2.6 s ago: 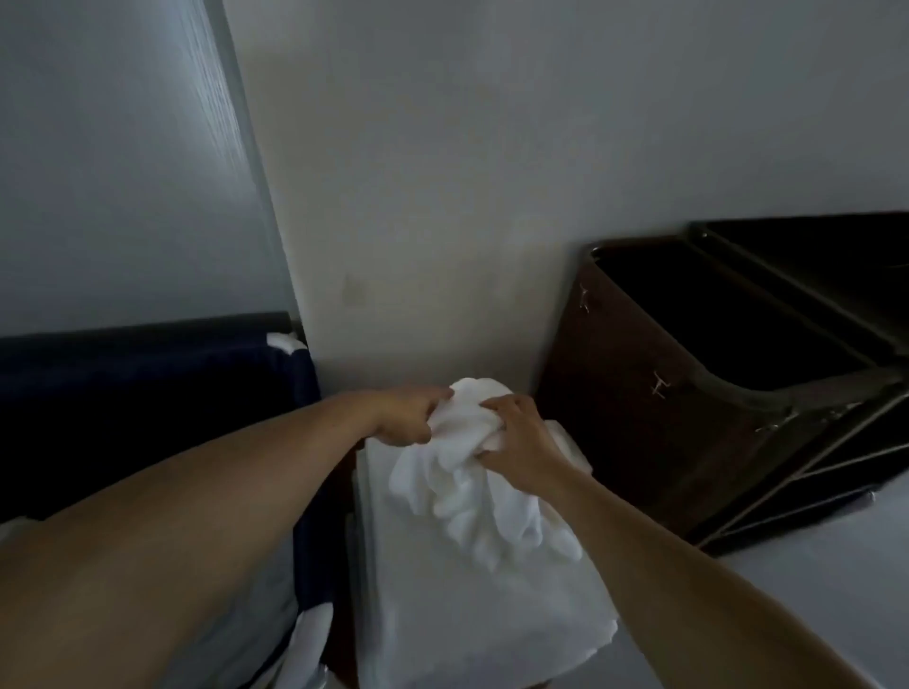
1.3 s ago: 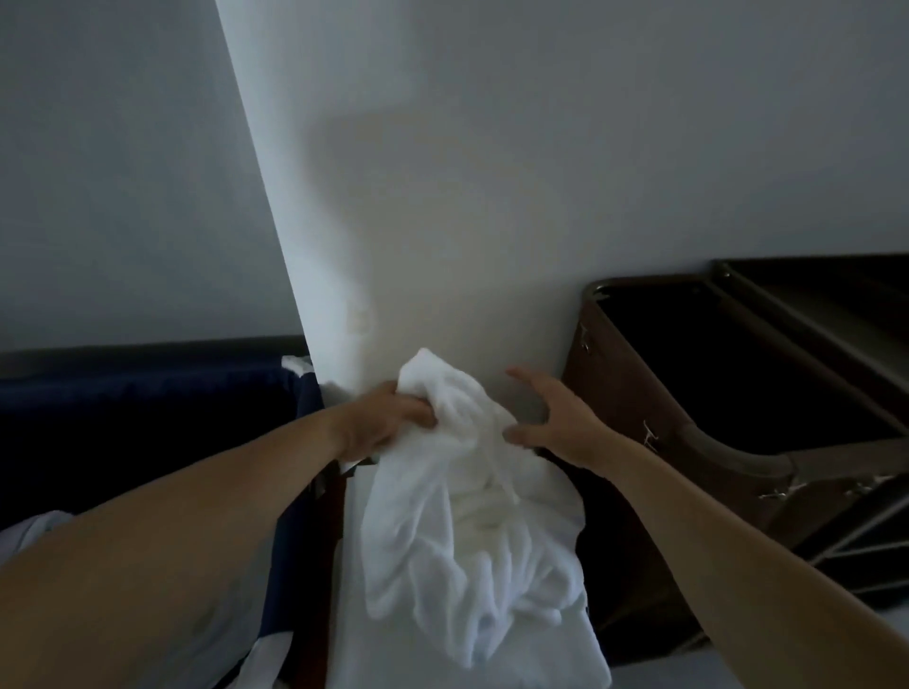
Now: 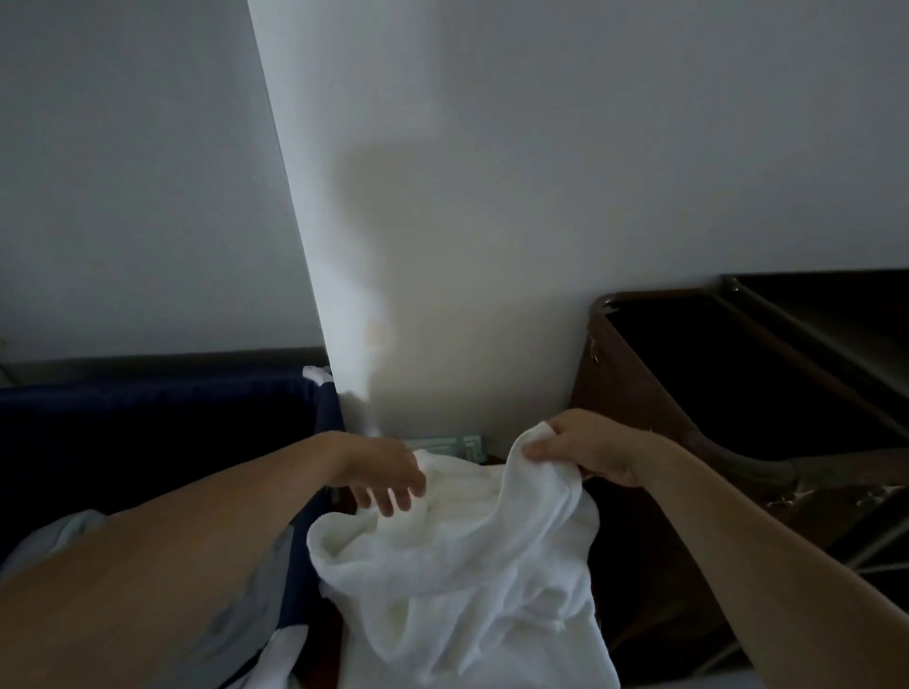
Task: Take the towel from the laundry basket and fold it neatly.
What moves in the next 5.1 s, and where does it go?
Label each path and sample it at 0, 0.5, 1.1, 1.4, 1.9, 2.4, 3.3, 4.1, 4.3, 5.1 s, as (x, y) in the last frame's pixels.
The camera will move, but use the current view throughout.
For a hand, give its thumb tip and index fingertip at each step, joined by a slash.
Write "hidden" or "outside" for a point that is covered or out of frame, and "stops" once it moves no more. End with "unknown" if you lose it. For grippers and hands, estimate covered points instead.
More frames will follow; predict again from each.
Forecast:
white towel: (462, 554) (455, 558) (453, 558) (459, 553) (461, 521) (460, 531) (459, 528) (454, 497) (448, 456) (446, 374)
left hand: (424, 488)/(420, 496) (426, 475)/(392, 459) (452, 470)/(455, 462) (483, 494)/(487, 479) (441, 362)/(421, 367) (475, 411)/(476, 393) (481, 374)/(481, 385) (490, 297)/(475, 319) (465, 218)/(443, 256) (439, 303)/(433, 289)
right hand: (519, 453)/(520, 453) (494, 499)/(516, 514) (496, 481)/(501, 479) (501, 467)/(505, 470) (526, 415)/(555, 425) (494, 379)/(510, 381) (494, 355)/(484, 364) (495, 271)/(502, 248) (478, 202)/(471, 235) outside/(461, 29)

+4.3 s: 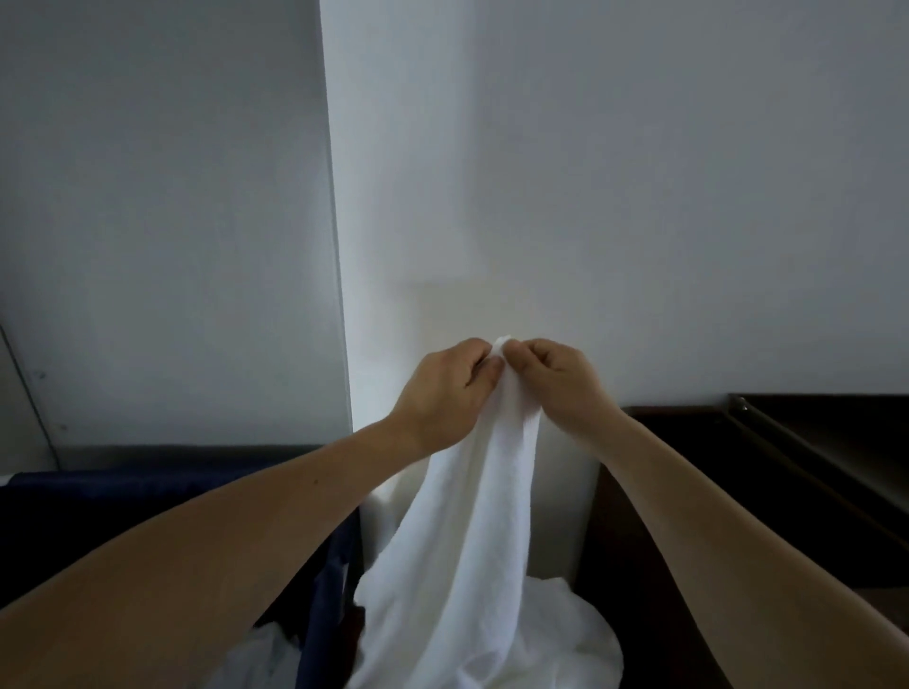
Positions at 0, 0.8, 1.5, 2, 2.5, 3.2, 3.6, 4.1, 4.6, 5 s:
white towel: (476, 561) (476, 483) (508, 470) (522, 475) (523, 485) (492, 481) (491, 496) (476, 524) (509, 505) (529, 481)
left hand: (495, 354)/(478, 384) (472, 421)/(466, 408) (481, 461)/(480, 465) (475, 496)/(478, 497) (460, 502)/(433, 520) (387, 455)/(387, 445) (383, 437)/(383, 445) (499, 366)/(499, 378) (482, 411)/(464, 429) (437, 448)/(445, 428)
right hand: (505, 341)/(499, 365) (499, 207)/(497, 233) (555, 195)/(556, 228) (585, 195)/(584, 230) (607, 207)/(608, 243) (624, 219)/(624, 246) (645, 251)/(649, 282) (514, 345)/(520, 372) (541, 300)/(558, 320) (610, 260)/(620, 289)

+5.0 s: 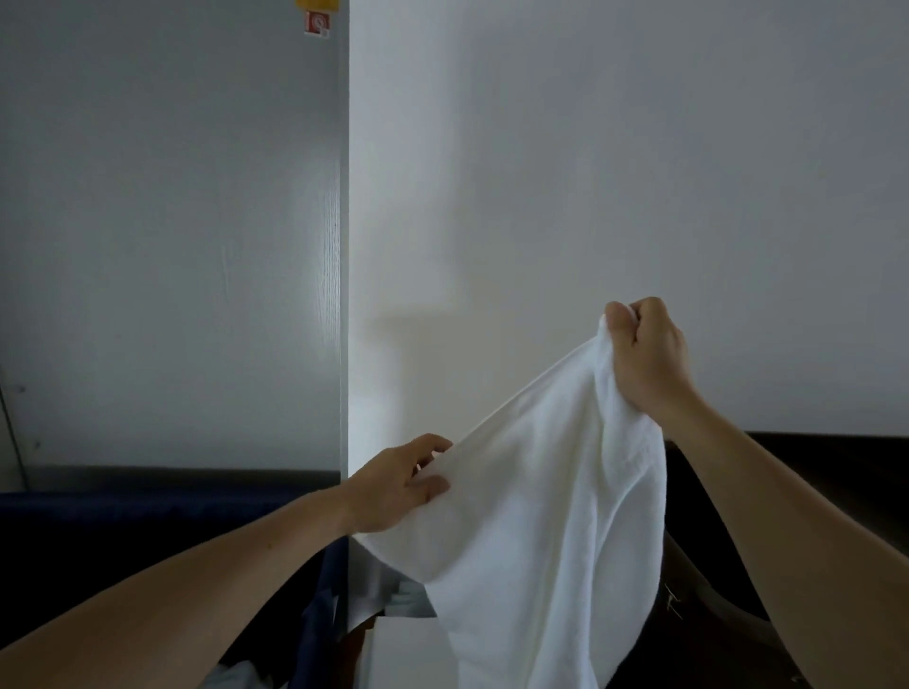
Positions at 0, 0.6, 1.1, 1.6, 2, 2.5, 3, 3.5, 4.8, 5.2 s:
white towel: (540, 511) (527, 508) (518, 391) (483, 534) (505, 564) (491, 566) (470, 553) (483, 462) (445, 469) (442, 471)
left hand: (450, 477)/(458, 457) (368, 426)/(372, 432) (339, 167)/(362, 201) (444, 368)/(446, 378) (496, 416)/(504, 445) (497, 402)/(506, 412) (470, 393)/(465, 408) (522, 228)/(548, 236) (393, 270)/(392, 271) (386, 277)/(380, 283)
right hand: (617, 305)/(625, 331) (660, 309)/(666, 334) (740, 142)/(736, 170) (573, 354)/(581, 378) (514, 403)/(516, 422) (518, 416)/(485, 425) (533, 422)/(505, 415) (502, 402)/(536, 372) (556, 483)/(568, 450) (561, 490)/(567, 472)

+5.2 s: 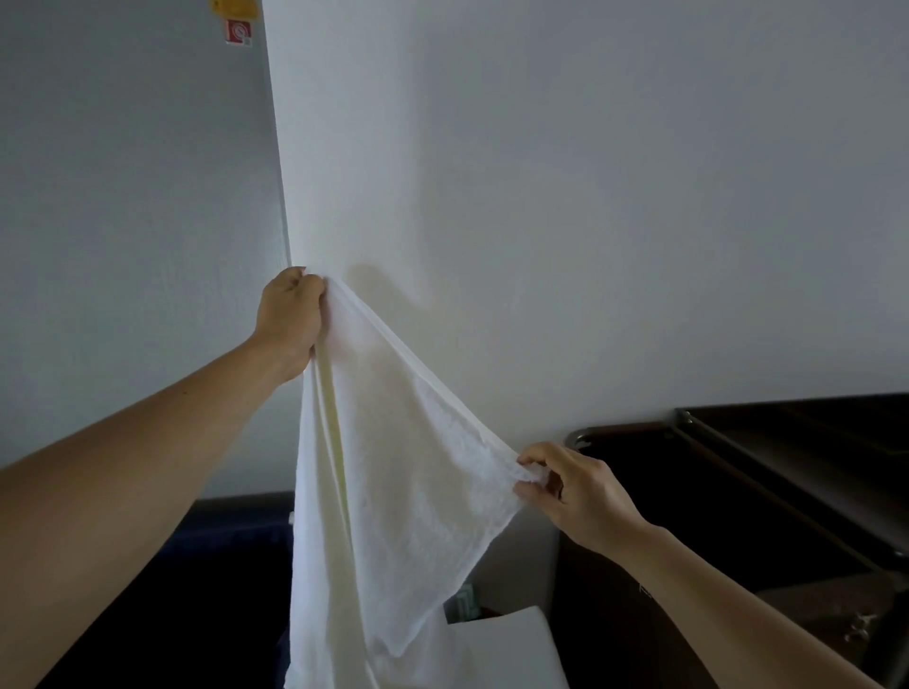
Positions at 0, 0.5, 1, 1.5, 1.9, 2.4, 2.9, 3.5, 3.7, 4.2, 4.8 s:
white towel: (391, 483) (393, 486) (414, 421) (433, 419) (418, 430) (444, 443) (454, 420) (459, 481) (441, 616) outside outside
left hand: (317, 289)/(310, 296) (330, 298)/(318, 302) (267, 235)/(270, 249) (256, 232)/(258, 239) (246, 209)/(255, 225) (265, 230)/(272, 247) (289, 219)/(297, 230) (249, 345)/(252, 351) (203, 479)/(211, 489) outside (351, 681)/outside
right hand: (515, 488)/(519, 469) (495, 511)/(490, 495) (559, 289)/(572, 295) (548, 231)/(555, 246) (577, 212)/(578, 225) (588, 222)/(589, 234) (588, 223)/(589, 232) (621, 319)/(622, 325) (657, 445)/(660, 455) (644, 687)/outside (552, 667)/(559, 677)

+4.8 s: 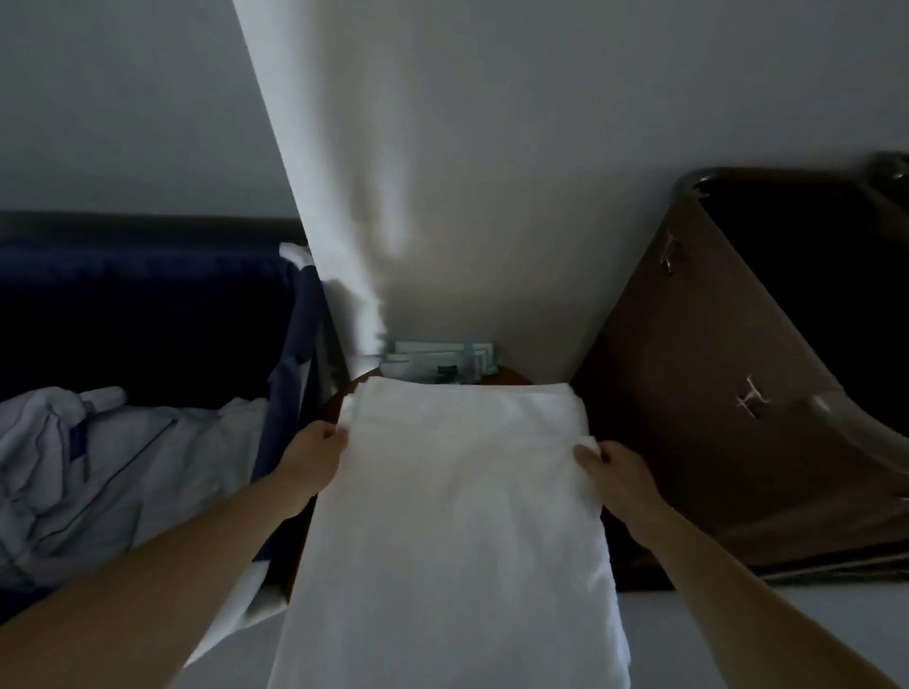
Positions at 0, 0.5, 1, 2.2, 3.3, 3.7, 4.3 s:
white towel: (457, 561) (468, 532) (467, 543) (472, 488) (475, 463) (479, 416) (473, 480)
left hand: (344, 430)/(347, 442) (366, 364)/(365, 373) (378, 407)/(349, 392) (336, 584)/(328, 594) (353, 472)/(347, 459) (330, 483)/(327, 453) (321, 543)/(319, 566)
right hand: (576, 448)/(580, 456) (589, 385)/(589, 395) (567, 427)/(587, 428) (585, 603)/(605, 623) (591, 469)/(604, 452) (615, 429)/(631, 413) (597, 522)/(617, 540)

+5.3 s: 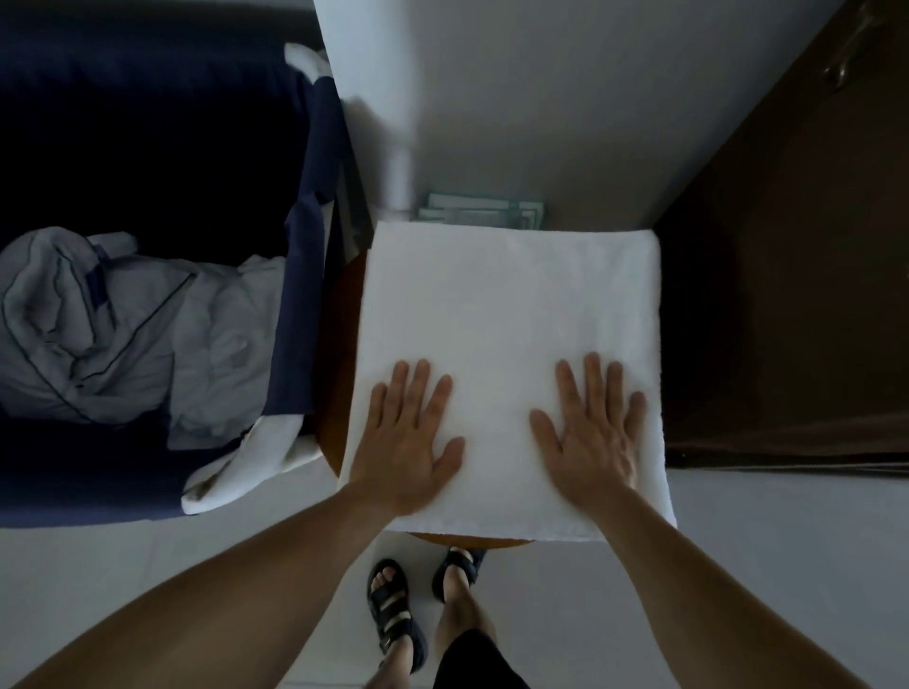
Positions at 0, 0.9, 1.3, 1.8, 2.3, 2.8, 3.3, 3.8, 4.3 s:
white towel: (224, 355) (224, 355) (224, 355) (224, 355) (217, 315) outside outside outside hidden
left hand: (457, 436)/(440, 377) (127, 281)/(83, 235) (116, 293)/(120, 275) (205, 348)/(206, 327) (166, 327)/(174, 288) (40, 167)/(34, 103) outside unknown
right hand: (542, 412)/(570, 363) (192, 267)/(216, 210) (203, 343)/(222, 299) (283, 436)/(284, 403) (222, 339)/(230, 333) (9, 105)/outside outside outside unknown

